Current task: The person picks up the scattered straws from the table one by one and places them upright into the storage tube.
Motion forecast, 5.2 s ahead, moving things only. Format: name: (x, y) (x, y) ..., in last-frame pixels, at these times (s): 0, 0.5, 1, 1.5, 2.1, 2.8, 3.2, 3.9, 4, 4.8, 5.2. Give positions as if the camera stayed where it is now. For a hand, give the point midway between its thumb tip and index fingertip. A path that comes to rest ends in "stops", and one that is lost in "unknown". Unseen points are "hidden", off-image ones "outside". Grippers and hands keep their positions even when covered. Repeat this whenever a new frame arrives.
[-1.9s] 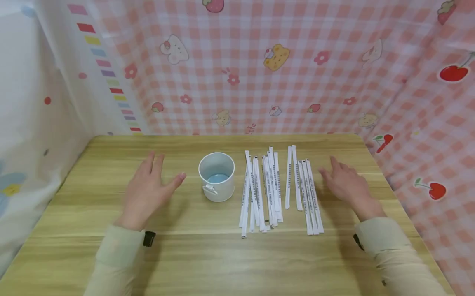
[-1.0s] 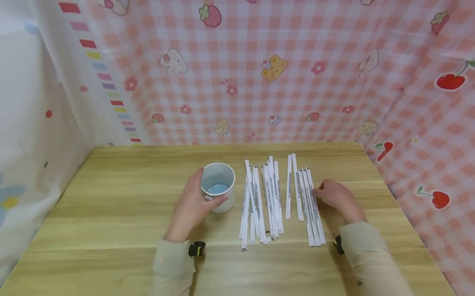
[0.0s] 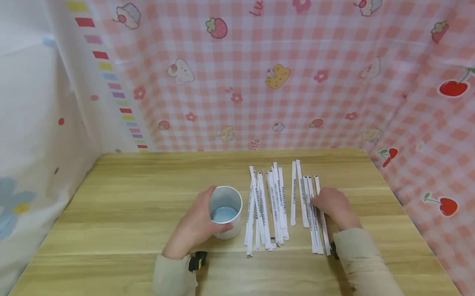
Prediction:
paper-wrapped straw: (323, 215) (324, 194) (313, 171) (289, 169) (254, 179) (217, 204) (220, 202) (224, 185) stops
right hand: (313, 200) (315, 180) (309, 166) (284, 169) (249, 181) (217, 204) (222, 206) (282, 179) (288, 176) (309, 188) (311, 199)

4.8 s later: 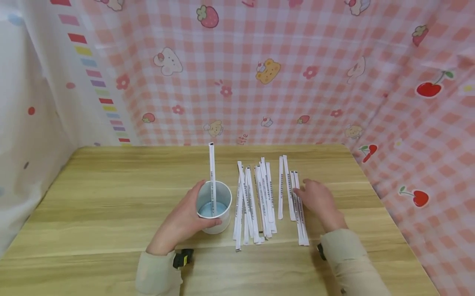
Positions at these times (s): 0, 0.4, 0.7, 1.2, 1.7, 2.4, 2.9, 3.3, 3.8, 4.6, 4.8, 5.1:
paper-wrapped straw: (301, 207) (302, 207) (303, 208) (309, 209) (306, 187) (267, 163) (263, 160) (255, 164) (212, 185) (207, 185) (212, 180) (212, 180)
right hand: (296, 183) (298, 193) (299, 193) (300, 195) (300, 175) (265, 158) (262, 158) (252, 164) (213, 185) (212, 188) (218, 184) (226, 177)

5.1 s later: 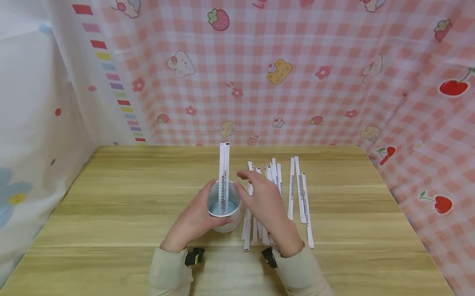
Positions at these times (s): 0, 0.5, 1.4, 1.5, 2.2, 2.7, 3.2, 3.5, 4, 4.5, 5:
paper-wrapped straw: (307, 210) (307, 208) (307, 206) (307, 207) (310, 206) (312, 202) (313, 182) (305, 166) (284, 158) (244, 170) (231, 177)
right hand: (235, 177) (275, 167) (303, 195) (303, 199) (304, 201) (308, 193) (306, 176) (298, 165) (275, 163) (240, 175) (230, 182)

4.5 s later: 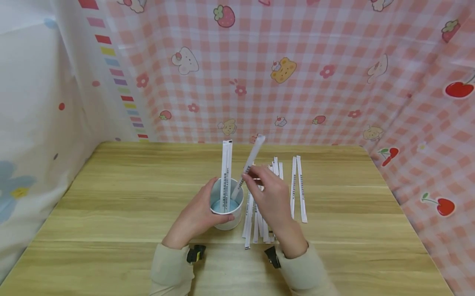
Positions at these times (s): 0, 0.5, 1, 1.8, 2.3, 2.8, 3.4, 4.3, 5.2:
paper-wrapped straw: (247, 168) (234, 175) (236, 175) (227, 175) stops
paper-wrapped straw: (301, 189) (301, 189) (301, 189) (301, 189) (301, 189) (301, 189) (301, 189) (303, 184) (302, 162)
right hand: (242, 173) (232, 180) (236, 182) (270, 162) (293, 164) (300, 177) (297, 187) (300, 183) (298, 164)

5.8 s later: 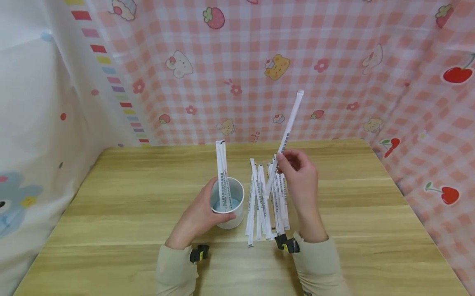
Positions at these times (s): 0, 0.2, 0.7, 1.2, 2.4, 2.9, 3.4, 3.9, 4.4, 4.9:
paper-wrapped straw: (284, 145) (275, 145) (240, 162) (225, 176) stops
paper-wrapped straw: (293, 185) (293, 185) (293, 185) (293, 185) (293, 185) (293, 185) (292, 186) (296, 184) (295, 172) (289, 151)
right hand: (276, 154) (266, 158) (238, 171) (230, 185) (283, 164) (289, 180) (289, 186) (292, 184) (292, 173) (285, 159)

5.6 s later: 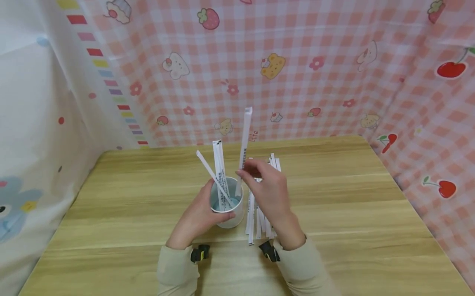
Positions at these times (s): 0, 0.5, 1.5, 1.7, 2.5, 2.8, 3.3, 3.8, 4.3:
paper-wrapped straw: (243, 153) (225, 171) stops
paper-wrapped straw: (283, 192) (283, 192) (283, 192) (283, 192) (283, 192) (283, 192) (285, 192) (285, 190) (288, 179)
right hand: (239, 169) (226, 180) (247, 168) (262, 166) (281, 184) (281, 190) (282, 192) (283, 192) (285, 182)

